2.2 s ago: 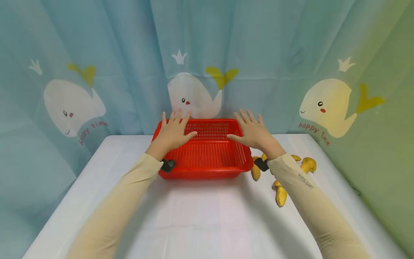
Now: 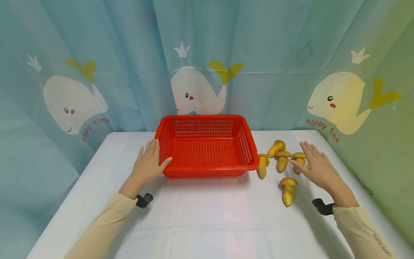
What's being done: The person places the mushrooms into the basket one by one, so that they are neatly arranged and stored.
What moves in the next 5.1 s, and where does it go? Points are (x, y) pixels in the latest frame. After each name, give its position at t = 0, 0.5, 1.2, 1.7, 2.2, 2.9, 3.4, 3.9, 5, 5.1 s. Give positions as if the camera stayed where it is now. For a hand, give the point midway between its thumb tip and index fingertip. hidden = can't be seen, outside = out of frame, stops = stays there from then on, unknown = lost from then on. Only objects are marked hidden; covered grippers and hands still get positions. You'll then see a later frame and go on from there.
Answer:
right hand: (297, 152) (309, 158) (323, 160) (321, 164) (321, 164) (324, 169) (321, 172) stops

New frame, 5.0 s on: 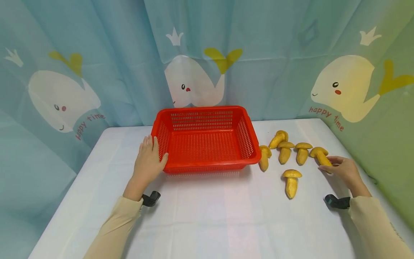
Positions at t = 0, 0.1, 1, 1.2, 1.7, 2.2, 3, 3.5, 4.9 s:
yellow mushroom: (322, 158) (322, 158) (322, 156) (323, 156) (323, 153) (325, 150) (324, 140) (318, 133) (303, 121)
right hand: (324, 163) (324, 163) (326, 160) (327, 159) (326, 156) (326, 154) (328, 143) (323, 138) (308, 124)

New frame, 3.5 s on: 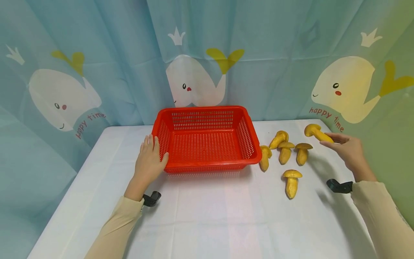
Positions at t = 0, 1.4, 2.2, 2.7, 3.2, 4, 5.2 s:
yellow mushroom: (318, 134) (304, 122) (305, 112) (297, 108) (286, 106) (267, 105) (244, 103)
right hand: (324, 138) (309, 125) (311, 115) (304, 110) (293, 108) (273, 106) (249, 103)

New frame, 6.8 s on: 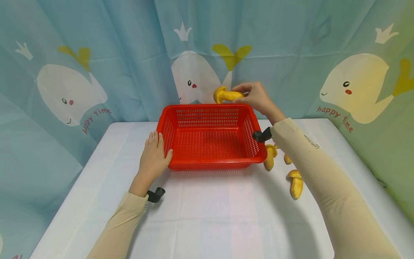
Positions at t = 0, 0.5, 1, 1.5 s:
yellow mushroom: (227, 95) (221, 94) (213, 94) (207, 94)
right hand: (233, 96) (227, 95) (219, 94) (212, 95)

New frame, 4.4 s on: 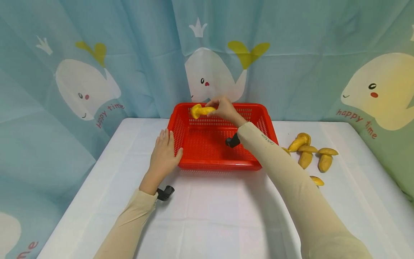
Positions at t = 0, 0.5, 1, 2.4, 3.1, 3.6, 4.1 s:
yellow mushroom: (202, 111) (199, 113) (196, 116) (193, 129) (197, 130) stops
right hand: (206, 111) (202, 113) (199, 116) (196, 127) (202, 127) (203, 127) (205, 128)

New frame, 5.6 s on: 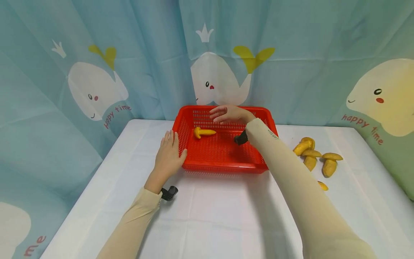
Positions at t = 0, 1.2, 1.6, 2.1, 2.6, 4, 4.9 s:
right hand: (211, 117) (232, 118) (250, 128) (281, 137) (308, 150) (322, 180) (318, 182)

